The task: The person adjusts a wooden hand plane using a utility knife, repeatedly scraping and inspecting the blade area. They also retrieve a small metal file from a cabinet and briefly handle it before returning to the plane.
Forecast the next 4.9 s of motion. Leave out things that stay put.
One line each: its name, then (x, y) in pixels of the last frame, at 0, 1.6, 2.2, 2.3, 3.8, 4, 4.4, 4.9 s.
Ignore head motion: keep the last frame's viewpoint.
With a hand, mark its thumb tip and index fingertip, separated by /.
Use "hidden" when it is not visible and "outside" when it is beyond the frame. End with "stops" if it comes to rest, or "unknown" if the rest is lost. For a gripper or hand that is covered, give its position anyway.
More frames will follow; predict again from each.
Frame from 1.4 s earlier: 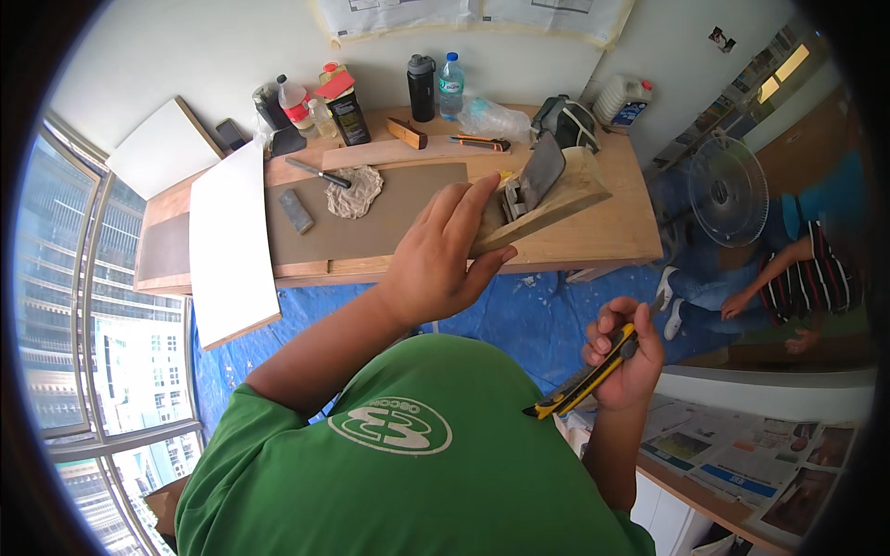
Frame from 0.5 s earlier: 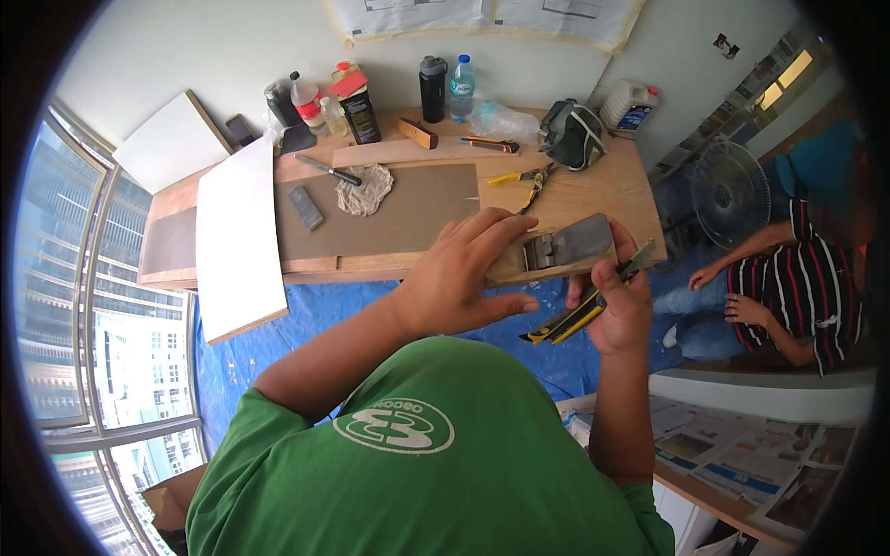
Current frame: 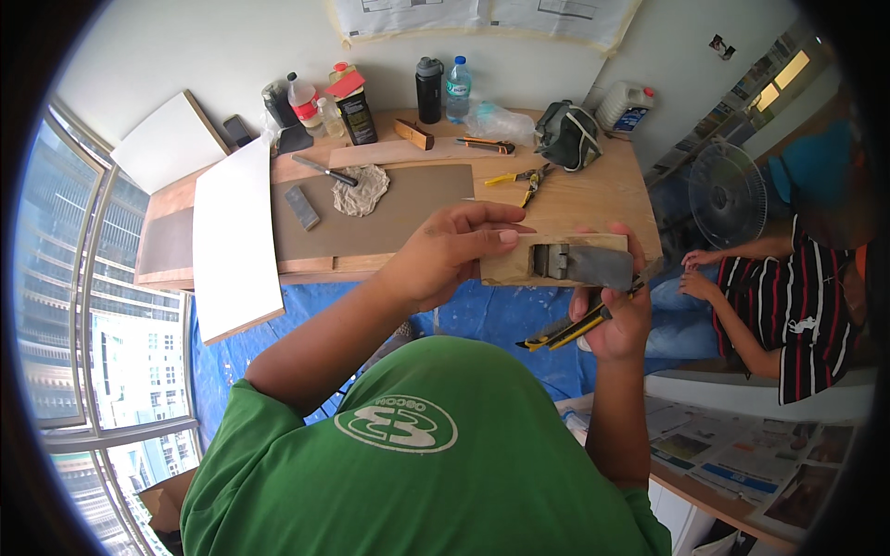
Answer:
wooden hand plane: (553, 260) (585, 253) (637, 241) (621, 229) (329, 266) (331, 261) (348, 228) (342, 242)
yellow and black utility knife: (573, 327) (585, 323) (577, 293) (562, 286) (500, 417) (501, 405) (505, 390) (508, 381)
left hand: (517, 241)/(527, 219) (481, 244)/(499, 253) (285, 514)/outside (232, 278)/(236, 347) (333, 286)/(326, 280) (337, 277)/(330, 269) (346, 246)/(342, 237) (342, 257)/(339, 249)
right hand: (611, 285)/(614, 220) (631, 280)/(635, 219) (621, 240)/(592, 221) (608, 231)/(580, 214) (477, 403)/(489, 413) (482, 394)/(490, 401) stops

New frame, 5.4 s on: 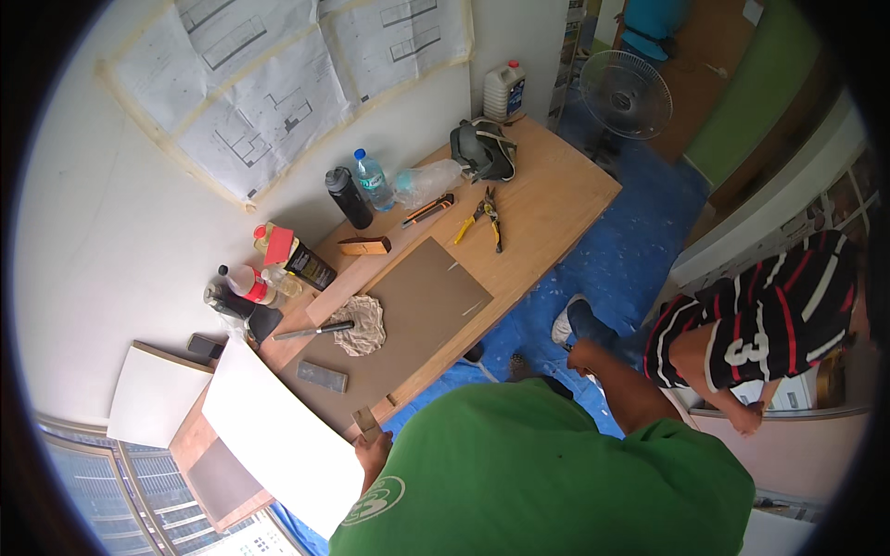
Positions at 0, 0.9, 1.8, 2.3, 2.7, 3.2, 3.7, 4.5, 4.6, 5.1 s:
wooden hand plane: (367, 424) (442, 444) (561, 505) (638, 500) (675, 473) (691, 410) (715, 412) (683, 415) (682, 414) (671, 401)
yellow and black utility knife: (575, 327) (538, 247) hidden hidden hidden hidden hidden hidden hidden (470, 258)
left hand: (384, 434)/(378, 437) (450, 433)/(442, 442) (568, 473)/(545, 510) (636, 471)/(627, 506) (665, 449)/(668, 482) (681, 400)/(683, 419) (720, 412)/(703, 421) (696, 420)/(671, 423) (693, 418)/(670, 421) (677, 395)/(657, 409)
right hand: (573, 368)/(575, 369) (532, 263)/(534, 256) (475, 254)/(472, 248) (512, 294)/(508, 289) (518, 328)/(514, 325) (510, 339)/(505, 339) (506, 328)/(502, 329) (497, 318)/(492, 319) (495, 316)/(491, 318) (481, 269)/(475, 269)

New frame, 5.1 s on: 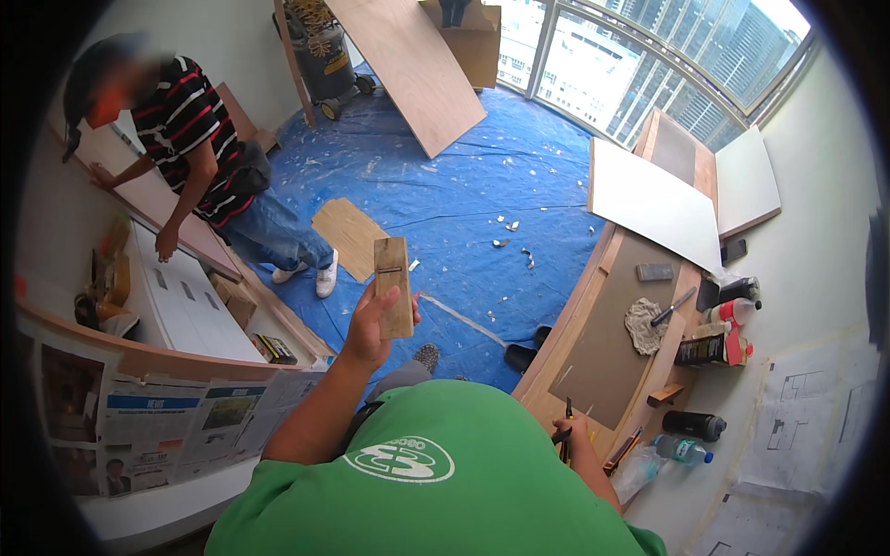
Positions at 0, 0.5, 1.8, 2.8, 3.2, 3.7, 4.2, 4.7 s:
wooden hand plane: (394, 285) (417, 295) (470, 317) (595, 351) (584, 348) (622, 387) stops
left hand: (393, 288)/(404, 279) (415, 302)/(424, 294) (398, 292)/(414, 287) (521, 344)/(518, 315) (490, 380)/(499, 356) (341, 373)/(337, 363) (328, 407)/(322, 405) (326, 352)/(323, 363)
right hand: (554, 424)/(559, 422) (546, 443)/(549, 443) (544, 428)/(555, 427) (514, 367)/(505, 349) (544, 367)/(546, 364) (615, 393)/(631, 391) (609, 395)/(624, 395) (623, 381)/(647, 376)

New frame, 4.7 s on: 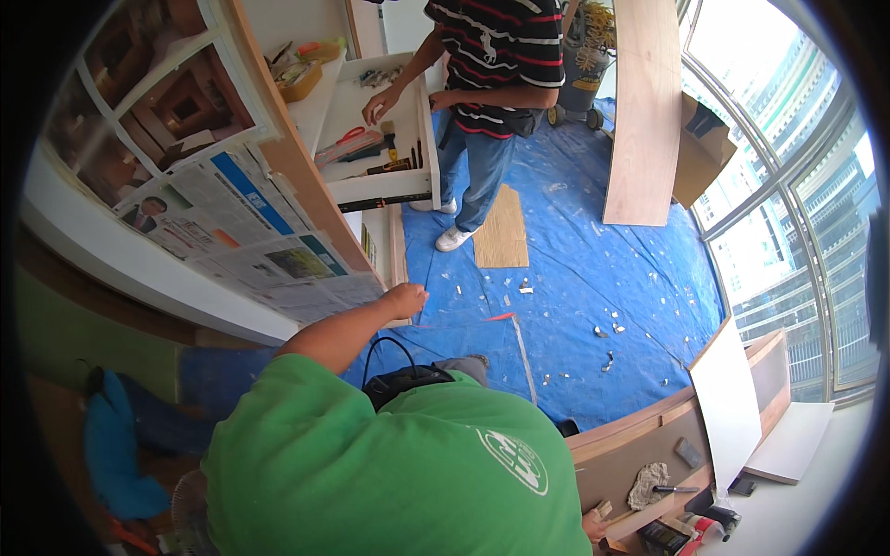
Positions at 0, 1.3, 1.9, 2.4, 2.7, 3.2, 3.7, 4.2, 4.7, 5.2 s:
left hand: (431, 297)/(419, 303) (371, 154)/(365, 152) (483, 134)/(480, 153) (538, 236)/(549, 276) (550, 15)/(617, 42) (506, 19)/(520, 30) (488, 300)/(486, 304) (452, 284)/(444, 287) (427, 275)/(420, 278) (458, 249)/(455, 251)
right hand: (596, 511)/(613, 522) (580, 425)/(597, 427) (595, 438)/(608, 440) (521, 442)/(520, 446) (508, 458)/(505, 463) (504, 445)/(505, 452) (530, 425)/(529, 430) (550, 401)/(549, 405) (537, 434)/(535, 436) (511, 421)/(503, 429)

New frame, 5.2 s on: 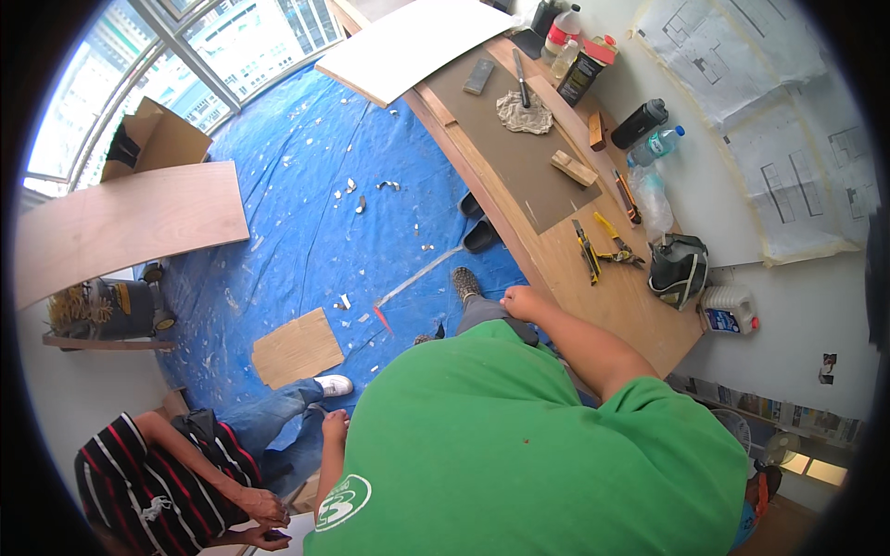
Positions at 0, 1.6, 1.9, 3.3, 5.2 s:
wooden hand plane: (573, 168) (572, 151) (546, 131) (580, 119) (612, 196)
left hand: (344, 405)/(347, 406) (350, 260)/(350, 264) (398, 158)/(400, 163) (584, 110)/(583, 87) (461, 156)/(467, 186)
right hand: (497, 302)/(507, 303) (591, 155)/(568, 163) (572, 135)/(540, 144) (606, 117)/(584, 122) (619, 237)/(576, 206)

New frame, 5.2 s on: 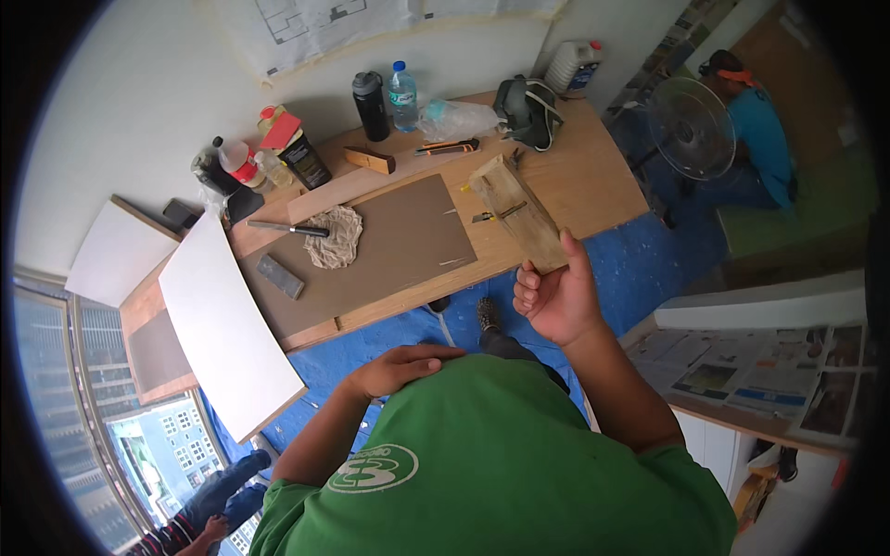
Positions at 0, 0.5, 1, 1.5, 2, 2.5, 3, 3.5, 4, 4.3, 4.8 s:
wooden hand plane: (517, 213) (636, 301) (698, 431) (704, 476) (703, 489) (698, 488) (682, 465) (643, 475) (556, 377) (467, 396) (473, 434)
white drawer with metal handle: hidden (687, 464) (687, 464) (687, 464) (687, 464) (687, 464) (687, 464) (687, 464) (687, 464) (673, 454) (671, 456)
left hand: (437, 363)/(459, 353) (510, 392)/(522, 388) (661, 428)/(653, 427) (715, 472)/(711, 458) (705, 499)/(713, 474) (698, 503)/(710, 474) (658, 441)/(657, 406) (618, 485)/(634, 457) (553, 396)/(545, 385) (471, 413)/(454, 406) (477, 451)/(460, 440)
right hand: (570, 228)/(530, 265) (662, 337)/(613, 355) (700, 452)/(667, 459) (698, 496)/(672, 497) (695, 502)/(670, 507) (691, 498)/(667, 506) (677, 489)/(664, 480) (649, 498)/(648, 477) (674, 470)/(672, 465) stops

